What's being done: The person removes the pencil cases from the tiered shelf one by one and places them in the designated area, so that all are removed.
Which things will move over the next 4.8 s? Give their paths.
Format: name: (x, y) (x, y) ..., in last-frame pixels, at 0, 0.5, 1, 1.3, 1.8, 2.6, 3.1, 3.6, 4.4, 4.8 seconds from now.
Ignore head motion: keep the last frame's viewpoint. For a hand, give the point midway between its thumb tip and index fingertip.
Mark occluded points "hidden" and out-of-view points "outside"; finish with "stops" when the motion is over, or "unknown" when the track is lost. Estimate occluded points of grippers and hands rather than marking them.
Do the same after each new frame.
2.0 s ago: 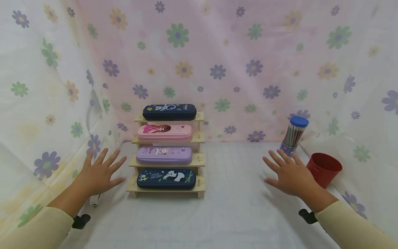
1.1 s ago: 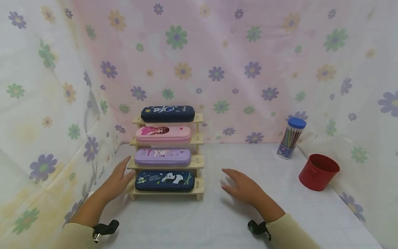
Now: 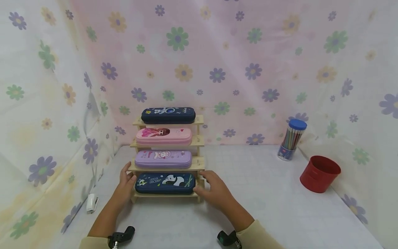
navy panda pencil case: (165, 183) (165, 183) (165, 183) (165, 183) (165, 183) (167, 184) (169, 185) (175, 186) (200, 191) (215, 189)
right hand: (199, 180) (191, 183) (189, 182) (189, 183) (190, 182) (192, 183) (194, 184) (200, 183) (227, 187) (241, 187)

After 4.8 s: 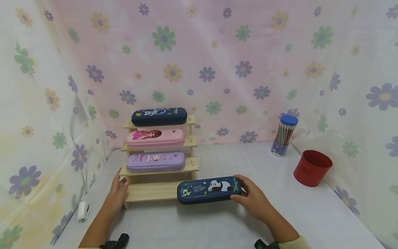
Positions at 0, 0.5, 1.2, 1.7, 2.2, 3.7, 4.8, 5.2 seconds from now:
navy panda pencil case: (210, 190) (225, 183) (232, 171) (235, 163) (233, 162) (237, 159) stops
right hand: (235, 186) (250, 181) (256, 169) (258, 161) (255, 159) (259, 157) (229, 154) (204, 161)

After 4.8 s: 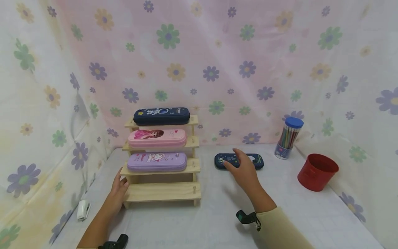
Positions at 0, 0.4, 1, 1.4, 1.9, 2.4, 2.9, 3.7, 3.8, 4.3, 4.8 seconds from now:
purple cartoon pencil case: (157, 162) (157, 162) (157, 162) (156, 161) (156, 162) (157, 161) (159, 163) (171, 168) (173, 168) (181, 170) (189, 171)
right hand: (232, 155) (206, 162) (187, 160) (179, 159) (179, 161) (182, 160) (183, 162) (196, 166) (198, 166) (206, 166) (215, 167)

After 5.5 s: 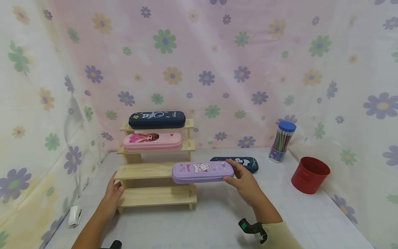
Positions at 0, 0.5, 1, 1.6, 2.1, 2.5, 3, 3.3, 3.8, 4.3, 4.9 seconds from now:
purple cartoon pencil case: (203, 172) (214, 171) (229, 172) (238, 179) stops
right hand: (228, 169) (239, 169) (253, 171) (259, 175) (261, 175) (259, 175) (259, 176) (260, 176) (261, 173) (226, 172) (194, 162)

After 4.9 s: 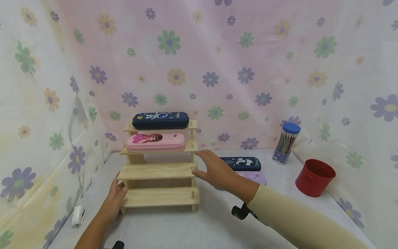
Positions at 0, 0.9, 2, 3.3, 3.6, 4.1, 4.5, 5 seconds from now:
pink princess pencil case: (156, 142) (155, 141) (155, 141) (164, 152) (170, 158) (182, 164) (191, 170) (206, 175)
right hand: (197, 163) (175, 143) (177, 140) (187, 151) (194, 157) (205, 164) (215, 170) (228, 175)

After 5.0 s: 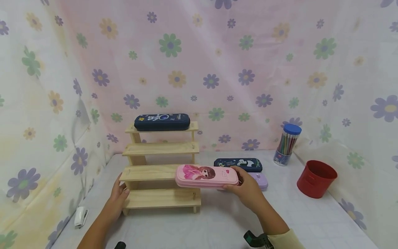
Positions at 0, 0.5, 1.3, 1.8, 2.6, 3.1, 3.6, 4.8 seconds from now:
pink princess pencil case: (207, 176) (219, 181) (237, 193) (242, 200) (245, 199) stops
right hand: (229, 176) (241, 181) (258, 193) (265, 200) (267, 199) (267, 199) (267, 197) (270, 192)

